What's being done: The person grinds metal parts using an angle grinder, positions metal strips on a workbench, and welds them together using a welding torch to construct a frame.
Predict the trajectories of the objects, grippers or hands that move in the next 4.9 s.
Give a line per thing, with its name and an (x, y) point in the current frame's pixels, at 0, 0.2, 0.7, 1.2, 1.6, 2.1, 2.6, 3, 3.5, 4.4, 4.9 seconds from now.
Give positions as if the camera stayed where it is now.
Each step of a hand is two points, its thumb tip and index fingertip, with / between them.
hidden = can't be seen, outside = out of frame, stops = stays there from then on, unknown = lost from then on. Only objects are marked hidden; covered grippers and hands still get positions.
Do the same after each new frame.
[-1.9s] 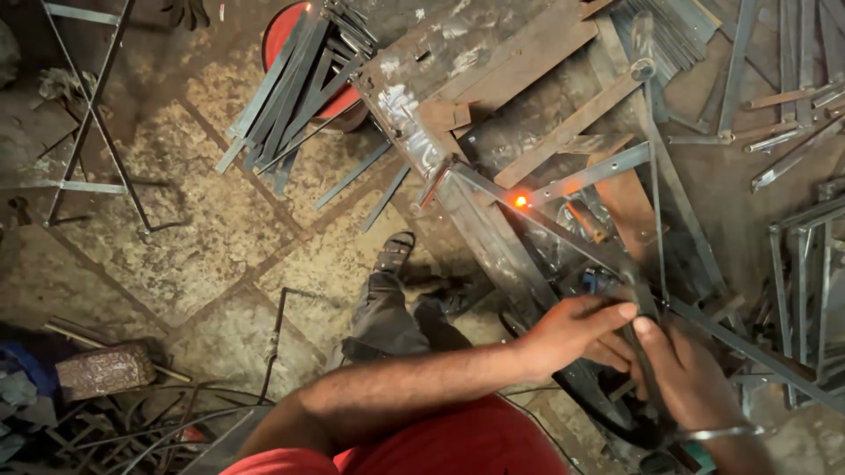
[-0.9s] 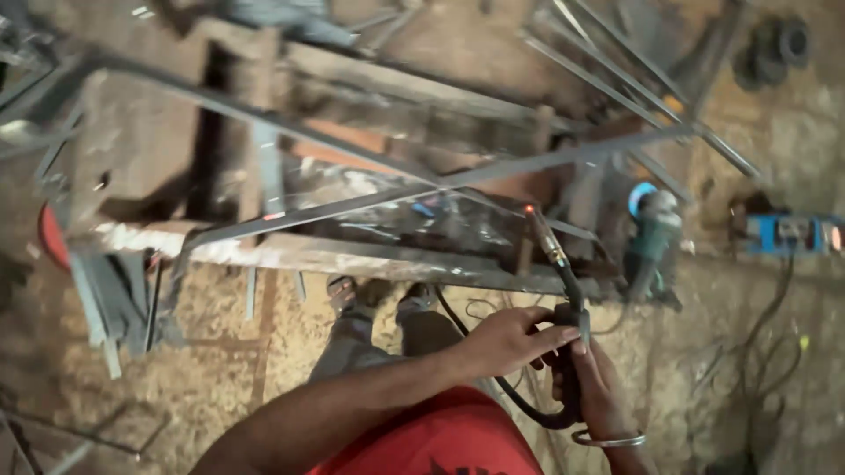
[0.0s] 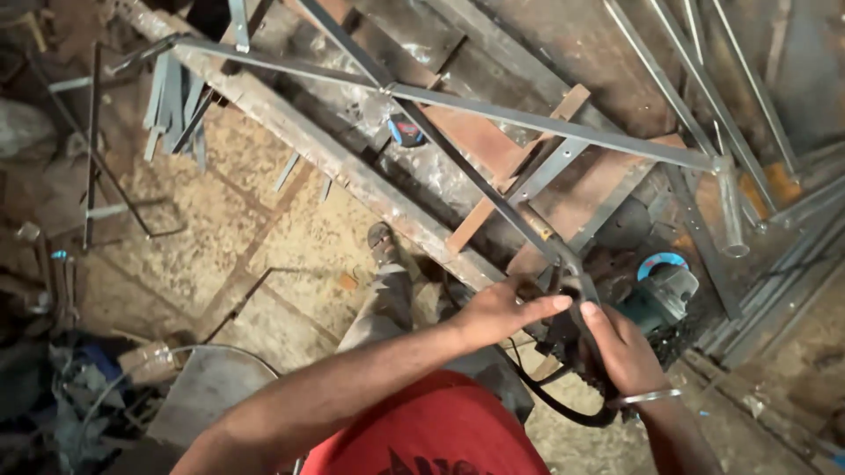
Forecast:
black welding torch: (576, 280) (557, 276) (545, 271) (547, 275) (544, 273) (540, 272) (538, 276) stops
left hand: (564, 305)/(536, 291) (558, 293)/(524, 285) (553, 283)/(524, 303) (552, 290)/(517, 295) (551, 288)/(514, 283) (548, 285)/(515, 287) (550, 290)/(514, 290) (550, 290)/(516, 298) (550, 291)/(517, 302) (550, 292)/(513, 306) (552, 294)/(511, 304)
right hand: (592, 307)/(579, 314) (573, 298)/(568, 324) (558, 290)/(558, 316) (555, 294)/(550, 313) (555, 293)/(553, 315) (549, 292)/(549, 314) (549, 296)/(545, 314) (550, 296)/(543, 314) (551, 296)/(542, 312) (550, 296)/(538, 310) (552, 297)/(543, 316)

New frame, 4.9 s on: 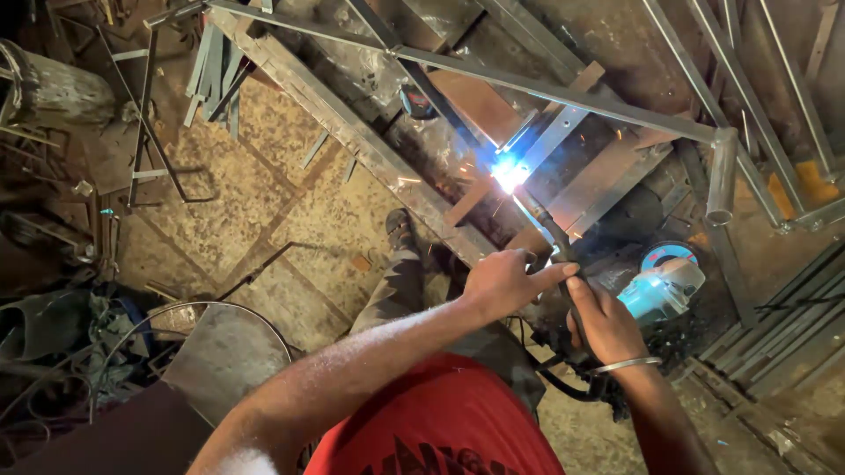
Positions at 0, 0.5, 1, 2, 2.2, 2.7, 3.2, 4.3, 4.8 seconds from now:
black welding torch: (564, 259) (565, 259) (567, 259) (601, 287) (618, 288) (616, 278) (644, 303) (721, 383) (717, 378)
X-shaped metal frame: (393, 49) (393, 49) (393, 49) (393, 49) (393, 49) (393, 49) (393, 49) (556, 130) (568, 134)
left hand: (572, 272)/(532, 282) (574, 273)/(534, 281) (576, 272)/(530, 283) (576, 260)/(542, 233) (602, 257)/(562, 216) (624, 194)/(622, 124) (452, 146)/(446, 119) (274, 90)/(272, 73) (244, 66)/(247, 52)
right hand: (575, 278)/(566, 299) (574, 279)/(567, 299) (575, 279)/(568, 305) (597, 312)/(590, 311) (602, 310)/(593, 307) (606, 296)/(592, 280) (626, 318)/(601, 303) (689, 360)/(694, 363) (675, 350)/(692, 361)

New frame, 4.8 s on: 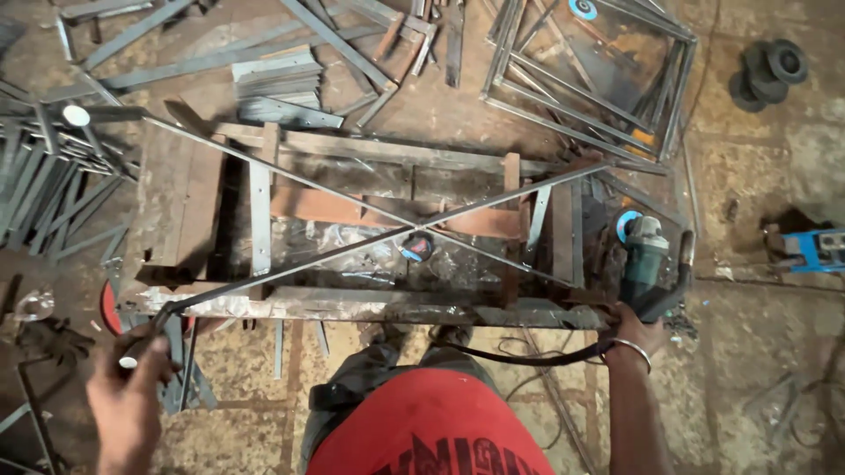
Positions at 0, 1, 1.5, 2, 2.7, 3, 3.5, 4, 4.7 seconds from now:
black welding torch: (656, 301) (675, 295) (747, 279) (722, 343) (566, 297) (557, 281) (555, 272) stops
X-shaped metal frame: (417, 227) (411, 237) (414, 234) (384, 250) (376, 238) stops
left hand: (156, 345)/(153, 334) (99, 383)/(140, 391) (99, 360)/(111, 364) (47, 375)/(65, 373) (540, 303)/(511, 282) (554, 289)/(540, 282) (560, 284)/(547, 277) (567, 291)/(545, 275) (565, 292)/(543, 270)
right hand: (617, 303)/(634, 302) (640, 294)/(655, 293) (699, 281)/(719, 279) (706, 338)/(702, 330) (572, 311)/(556, 314) (562, 297)/(550, 307) (561, 290)/(547, 304) stops

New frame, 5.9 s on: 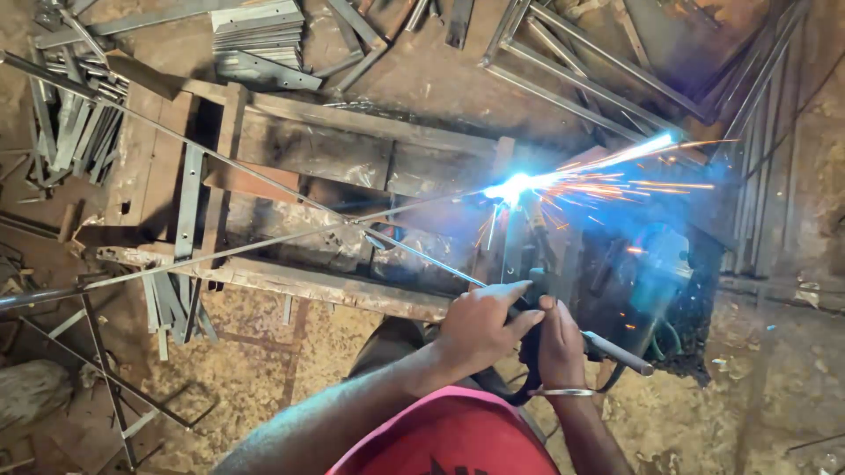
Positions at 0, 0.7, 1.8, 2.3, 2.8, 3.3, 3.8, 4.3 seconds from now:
black welding torch: (539, 286) (542, 285) (548, 285) (549, 287) (422, 293) (370, 284) (365, 279) (366, 278)
left hand: (542, 315)/(525, 281) (542, 315)/(526, 281) (545, 316)/(531, 282) (539, 322)/(536, 286) (419, 314)/(392, 330) (351, 294)/(351, 309) (342, 295)/(363, 309) (337, 295)/(362, 306)
right hand: (550, 297)/(530, 304) (552, 297)/(532, 303) (554, 295)/(534, 298) (557, 300)/(539, 291) (442, 328)/(443, 314) (387, 318)/(412, 283) (381, 311)/(405, 278) (386, 312)/(409, 288)

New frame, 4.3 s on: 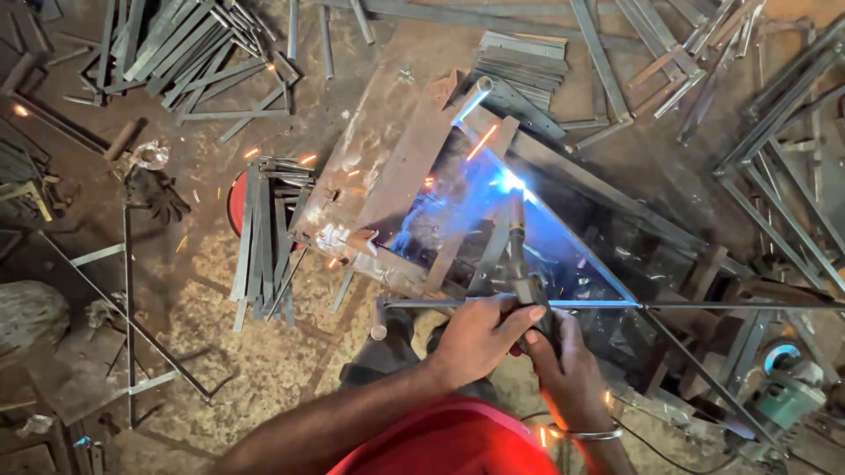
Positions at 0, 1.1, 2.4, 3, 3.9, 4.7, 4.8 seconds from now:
black welding torch: (531, 297) (541, 298) (546, 303) stops
left hand: (539, 311)/(531, 325) (546, 314)/(533, 323) (553, 318)/(542, 326) (554, 318)/(543, 325) (557, 319)/(555, 321) (556, 321)/(551, 326) (553, 320)/(548, 328)
right hand: (532, 335)/(545, 317) (549, 336)/(557, 315) (553, 339)/(557, 323) stops

